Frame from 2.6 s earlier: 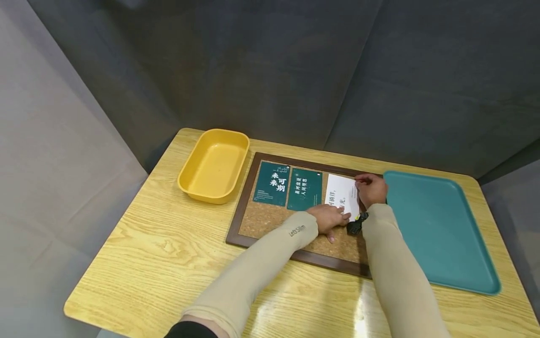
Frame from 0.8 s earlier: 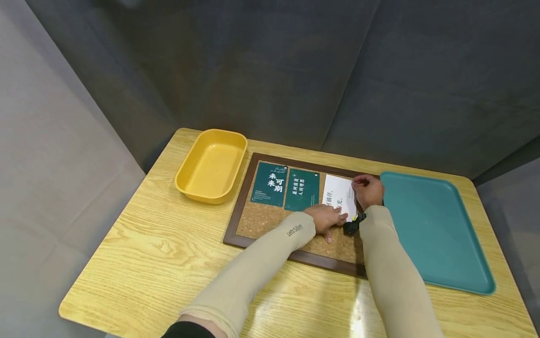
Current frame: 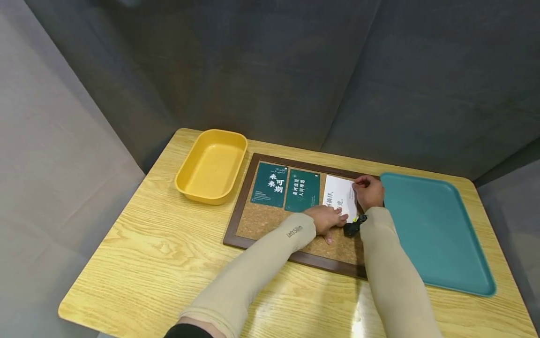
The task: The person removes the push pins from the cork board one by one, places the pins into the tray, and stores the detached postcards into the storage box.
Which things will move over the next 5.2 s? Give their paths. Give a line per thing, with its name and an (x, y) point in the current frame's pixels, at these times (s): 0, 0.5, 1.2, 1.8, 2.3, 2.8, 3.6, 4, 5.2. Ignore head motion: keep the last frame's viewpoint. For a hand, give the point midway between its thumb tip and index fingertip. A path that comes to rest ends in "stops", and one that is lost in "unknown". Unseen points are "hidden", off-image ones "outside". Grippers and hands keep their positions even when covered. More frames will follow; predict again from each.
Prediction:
right hand: (360, 183) (361, 183) (361, 183) (362, 183) (361, 183) (362, 184) (363, 182) (364, 182) (397, 196)

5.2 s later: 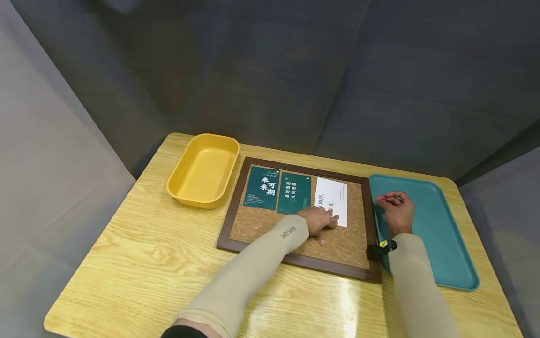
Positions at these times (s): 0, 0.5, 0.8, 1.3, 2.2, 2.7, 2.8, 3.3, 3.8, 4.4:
right hand: (384, 196) (410, 216) (413, 219) (413, 221) (405, 217) (395, 217) (392, 217) (374, 217) (357, 223) (349, 227)

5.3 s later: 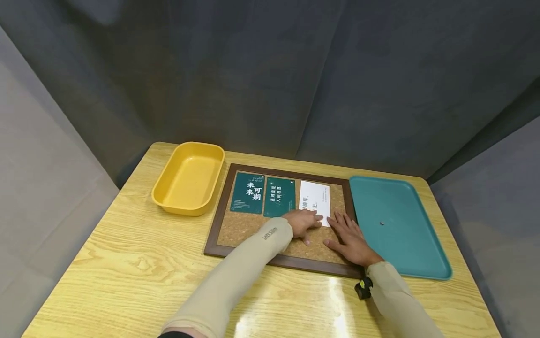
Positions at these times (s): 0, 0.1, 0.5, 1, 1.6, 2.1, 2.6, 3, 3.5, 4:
left hand: (323, 232) (323, 231) (324, 203) (317, 190) (316, 191) (317, 190) (320, 197) (320, 204) (318, 204) (308, 200)

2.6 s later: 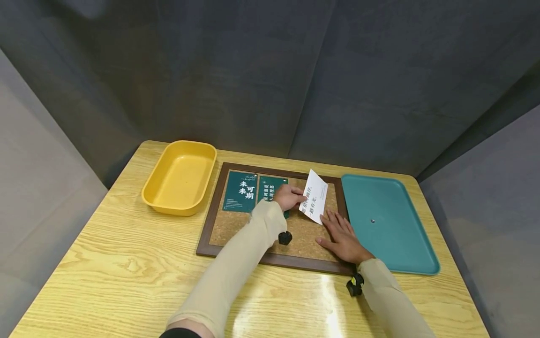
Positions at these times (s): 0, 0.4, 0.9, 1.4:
left hand: (313, 195) (313, 203) (311, 203) (301, 199)

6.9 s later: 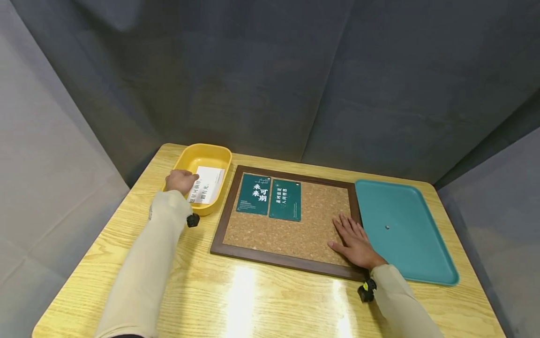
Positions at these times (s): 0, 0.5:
left hand: (203, 175) (215, 166)

